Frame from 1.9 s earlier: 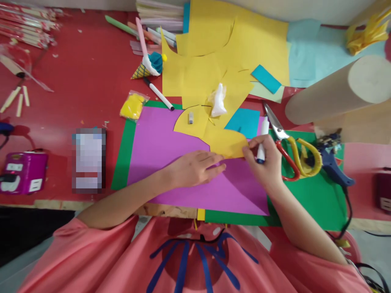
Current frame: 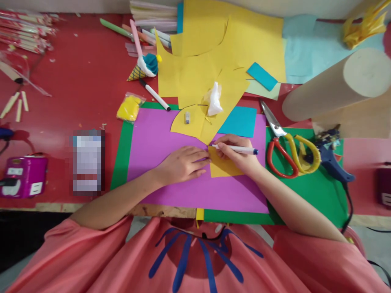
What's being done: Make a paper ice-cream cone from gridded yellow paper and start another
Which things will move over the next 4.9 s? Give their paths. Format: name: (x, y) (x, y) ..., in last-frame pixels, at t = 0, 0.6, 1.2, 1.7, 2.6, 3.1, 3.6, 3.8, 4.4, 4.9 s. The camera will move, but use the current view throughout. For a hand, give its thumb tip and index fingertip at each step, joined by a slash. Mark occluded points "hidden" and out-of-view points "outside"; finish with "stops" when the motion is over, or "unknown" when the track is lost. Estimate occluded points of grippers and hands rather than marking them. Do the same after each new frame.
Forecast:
white marker with blue end: (236, 150) (236, 151) (234, 151) (234, 152) (243, 152) (238, 162) (237, 167) (237, 169) (236, 172) (241, 156)
right hand: (217, 144)/(215, 147) (219, 144)/(219, 150) (217, 145)/(217, 149) (218, 147)/(218, 152) (223, 150)/(226, 158) (219, 158)/(219, 160) (218, 163)/(223, 170) (217, 166)/(223, 174) (217, 172)/(225, 180) (224, 151)/(223, 150)

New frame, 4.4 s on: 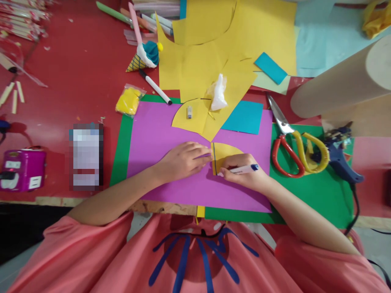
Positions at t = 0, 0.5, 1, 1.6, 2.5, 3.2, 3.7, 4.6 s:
white marker with blue end: (239, 170) (245, 153) (243, 152) (244, 154) (246, 158) (244, 164) (243, 167) (250, 150)
right hand: (220, 170)/(228, 178) (227, 148)/(226, 147) (225, 147)/(224, 145) (225, 149)/(223, 150) (227, 156)/(228, 162) (225, 164)/(233, 172) (226, 168)/(236, 175) (230, 144)/(229, 145)

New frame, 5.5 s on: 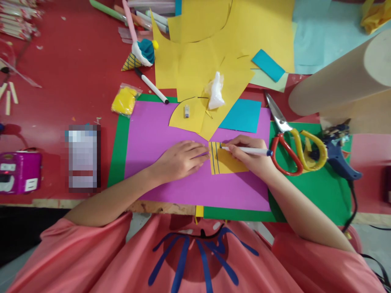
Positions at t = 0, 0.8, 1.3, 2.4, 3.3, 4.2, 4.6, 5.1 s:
white marker with blue end: (247, 151) (248, 154) (247, 160) (259, 151) (240, 153) (248, 152) (241, 160) (233, 165)
fan-shaped yellow paper piece: (225, 160) (225, 160) (225, 160) (225, 160) (225, 159) (226, 166) (222, 169) (222, 170)
left hand: (202, 162)/(210, 157) (203, 162)/(210, 157) (201, 162)/(210, 157) (201, 163)/(210, 157) (203, 164)/(209, 158) (201, 165)/(208, 160) (205, 172)/(206, 161) (207, 178)/(209, 166)
right hand: (227, 145)/(227, 149) (229, 153)/(230, 160) (228, 160)/(234, 168) (237, 139)/(232, 136) (229, 152)/(222, 143) (232, 152)/(231, 144) (229, 160)/(230, 152) (227, 162)/(224, 155)

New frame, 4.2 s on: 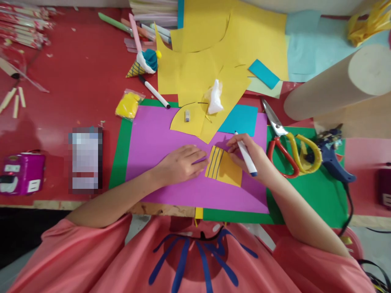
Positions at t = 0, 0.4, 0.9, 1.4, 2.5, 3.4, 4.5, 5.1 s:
white marker with blue end: (246, 155) (239, 163) (231, 167) (231, 169) (260, 162) (240, 152) (236, 152) (238, 161)
fan-shaped yellow paper piece: (224, 168) (221, 171) (221, 172) (223, 174) (209, 159) (216, 164) stops
left hand: (201, 167)/(207, 163) (204, 174)/(206, 164) (206, 180)/(209, 168) (207, 189)/(212, 181) (201, 174)/(199, 175) (201, 173)/(210, 164) (200, 170)/(210, 162) (202, 169)/(209, 157)
right hand: (231, 155)/(229, 147) (227, 163)/(229, 155) (225, 165)/(223, 157) (221, 166)/(225, 159) (241, 150)/(233, 147) (226, 149)/(223, 148) (223, 150)/(220, 149) (222, 159)/(223, 162)

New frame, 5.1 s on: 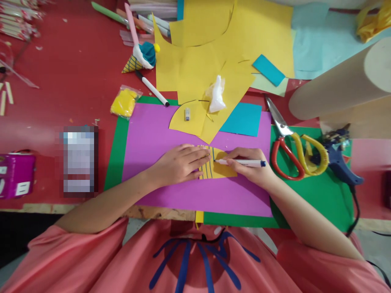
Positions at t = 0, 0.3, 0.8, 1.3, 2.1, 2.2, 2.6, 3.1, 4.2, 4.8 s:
white marker with blue end: (242, 163) (242, 165) (242, 171) (247, 167) (246, 155) (245, 155) (245, 156) (246, 159) (246, 167) (247, 167)
right hand: (225, 160)/(225, 163) (224, 166)/(228, 171) (226, 172)/(232, 178) (229, 166)/(233, 172) (230, 150)/(226, 151) (229, 150)/(225, 151) (230, 152)/(225, 153) (227, 156)/(226, 161) (226, 168)/(232, 176) (229, 167)/(232, 175)

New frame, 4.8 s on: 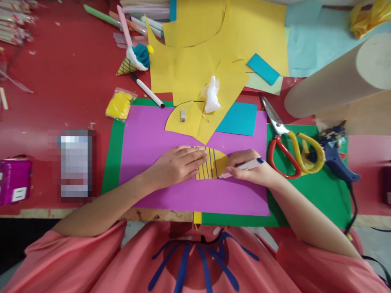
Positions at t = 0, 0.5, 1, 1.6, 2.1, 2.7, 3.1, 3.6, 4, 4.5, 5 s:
white marker with blue end: (243, 167) (244, 156) (242, 158) (242, 162) (242, 168) (242, 173) (250, 154) (242, 157) (240, 158) (242, 163) (241, 168)
fan-shaped yellow paper piece: (213, 164) (208, 164) (208, 164) (208, 164) (208, 164) (209, 165) (205, 163) stops
right hand: (225, 167)/(228, 175) (228, 153)/(224, 148) (225, 155)/(223, 154) (226, 161)/(226, 162) (224, 171)/(228, 174) (228, 178)/(229, 181) (232, 150)/(224, 150) (223, 156)/(219, 154) (223, 158)/(218, 155) (222, 162)/(222, 166) (221, 170)/(225, 176)

